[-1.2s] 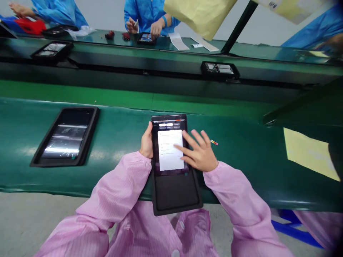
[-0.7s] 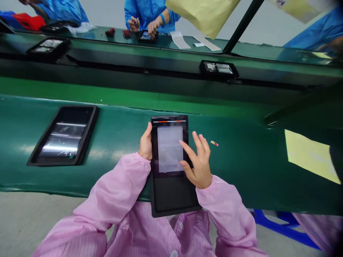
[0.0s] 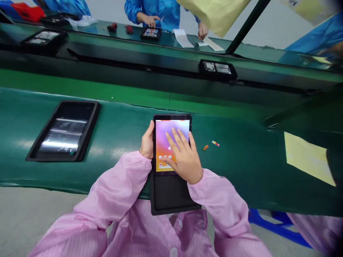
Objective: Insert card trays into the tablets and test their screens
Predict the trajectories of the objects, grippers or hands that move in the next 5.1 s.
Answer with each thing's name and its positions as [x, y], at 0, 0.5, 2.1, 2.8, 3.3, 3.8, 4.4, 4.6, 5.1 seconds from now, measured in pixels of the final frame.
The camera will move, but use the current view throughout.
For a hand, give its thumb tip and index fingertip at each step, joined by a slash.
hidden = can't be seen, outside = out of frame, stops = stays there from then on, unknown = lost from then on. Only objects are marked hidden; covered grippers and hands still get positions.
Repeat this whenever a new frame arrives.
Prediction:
tablet with lit screen: [173, 145] [171, 145] [144, 136] [150, 137] [154, 138] [176, 166] [174, 125] [176, 94] [178, 83]
black tablet holder tray: [174, 183] [174, 183] [174, 183] [174, 183] [174, 183] [179, 184] [172, 135] [175, 101] [179, 90]
left hand: [153, 121]/[166, 121] [152, 121]/[165, 121] [108, 150]/[126, 122] unknown
right hand: [162, 158]/[167, 135] [157, 176]/[164, 151] [137, 167]/[156, 138] [108, 182]/[141, 135] [167, 191]/[188, 157] [171, 209]/[200, 179] [167, 152]/[194, 133] [175, 111]/[199, 101] [170, 146]/[178, 132]

